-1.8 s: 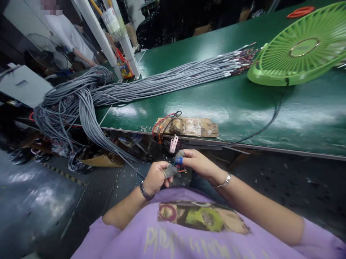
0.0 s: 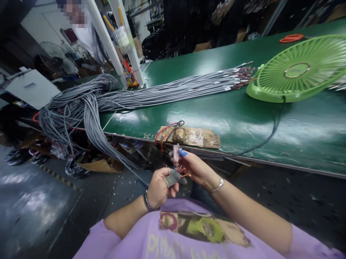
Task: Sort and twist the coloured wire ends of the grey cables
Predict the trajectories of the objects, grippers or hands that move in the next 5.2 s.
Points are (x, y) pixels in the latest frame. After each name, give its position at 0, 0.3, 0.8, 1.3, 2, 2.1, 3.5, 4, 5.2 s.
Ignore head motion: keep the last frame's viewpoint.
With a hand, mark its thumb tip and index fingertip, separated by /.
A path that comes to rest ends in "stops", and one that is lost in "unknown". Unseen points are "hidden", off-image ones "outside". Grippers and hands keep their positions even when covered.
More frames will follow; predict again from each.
right hand: (177, 150)/(174, 158) (177, 147)/(175, 155) (176, 148)/(173, 151) (180, 144)/(174, 152) (180, 149)/(173, 152) (180, 149)/(173, 152) (177, 146)/(174, 154) (179, 148)/(174, 151) (175, 170)/(179, 173)

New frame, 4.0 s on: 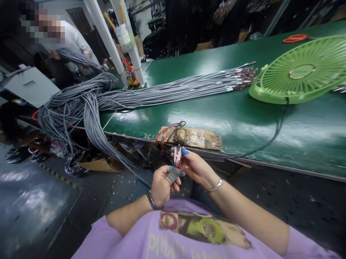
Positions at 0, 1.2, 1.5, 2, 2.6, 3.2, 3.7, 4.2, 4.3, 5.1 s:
grey cable with coloured wire ends: (175, 166) (174, 170) (173, 168) (176, 165) (174, 167) (175, 164) (176, 166) (176, 174) (175, 174) (171, 173)
left hand: (180, 167)/(177, 176) (178, 172)/(179, 181) (178, 169)/(178, 177) (182, 167)/(182, 174) (179, 170)/(179, 175) (177, 171)/(177, 178) (181, 172)/(176, 181) (185, 180)/(179, 186) (183, 178)/(178, 184) (179, 175)/(175, 183)
right hand: (180, 148)/(175, 152) (176, 171)/(180, 173) (184, 152)/(180, 161) (181, 148)/(176, 156) (179, 150)/(174, 156) (181, 149)/(174, 152) (184, 148)/(175, 153) (172, 172)/(177, 176) (176, 169)/(178, 173) (173, 171)/(178, 175)

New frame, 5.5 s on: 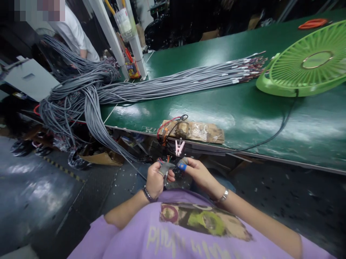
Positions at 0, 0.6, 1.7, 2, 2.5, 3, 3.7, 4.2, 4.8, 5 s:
grey cable with coloured wire ends: (165, 160) (169, 166) (172, 162) (172, 157) (174, 157) (171, 161) (174, 156) stops
left hand: (169, 162)/(168, 168) (180, 170)/(175, 177) (176, 166)/(175, 173) (177, 161)/(176, 168) (179, 162)/(177, 169) (178, 166)/(176, 173) (177, 160)/(177, 168) stops
right hand: (177, 163)/(180, 168) (170, 163)/(174, 167) (183, 144)/(178, 154) (181, 140)/(174, 149) (180, 140)/(174, 149) (181, 142)/(176, 149) (177, 139)/(174, 146) (181, 137)/(172, 147) (179, 140)/(174, 148) (179, 141)/(174, 149)

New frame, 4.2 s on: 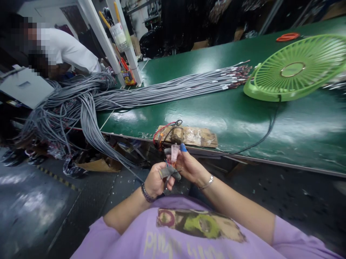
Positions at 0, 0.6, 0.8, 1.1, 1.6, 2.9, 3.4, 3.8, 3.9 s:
grey cable with coloured wire ends: (170, 161) (169, 163) (169, 163) (169, 162) (169, 163) (167, 168) (167, 162) stops
right hand: (177, 142)/(169, 152) (175, 145)/(170, 153) (175, 146)/(171, 154) (174, 144)/(171, 152) (175, 143)/(171, 153) (175, 157)/(177, 163) (178, 145)/(176, 157) unknown

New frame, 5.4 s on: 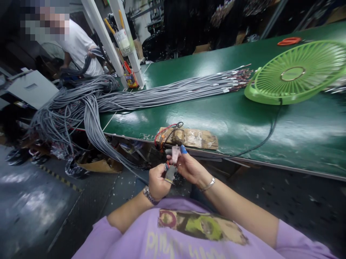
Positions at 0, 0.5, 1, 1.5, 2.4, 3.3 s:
grey cable with coloured wire ends: (169, 165) (169, 172) (165, 168) (163, 167) (169, 163) (167, 163)
left hand: (174, 171)/(174, 175) (178, 178)/(174, 183) (172, 171)/(171, 178) (170, 169)/(168, 176) (175, 165)/(174, 172) (169, 167)/(169, 169)
right hand: (178, 145)/(171, 153) (172, 171)/(175, 173) (174, 170)/(172, 170) (172, 168)/(177, 172) (178, 147)/(168, 154) (178, 147)/(176, 155)

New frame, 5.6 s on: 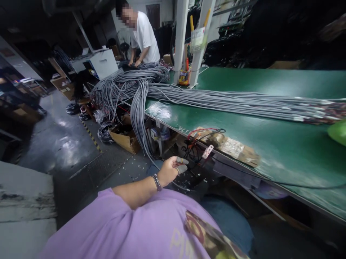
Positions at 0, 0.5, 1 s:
left hand: (192, 167)/(187, 163) (188, 166)/(185, 164) (178, 149)/(176, 148)

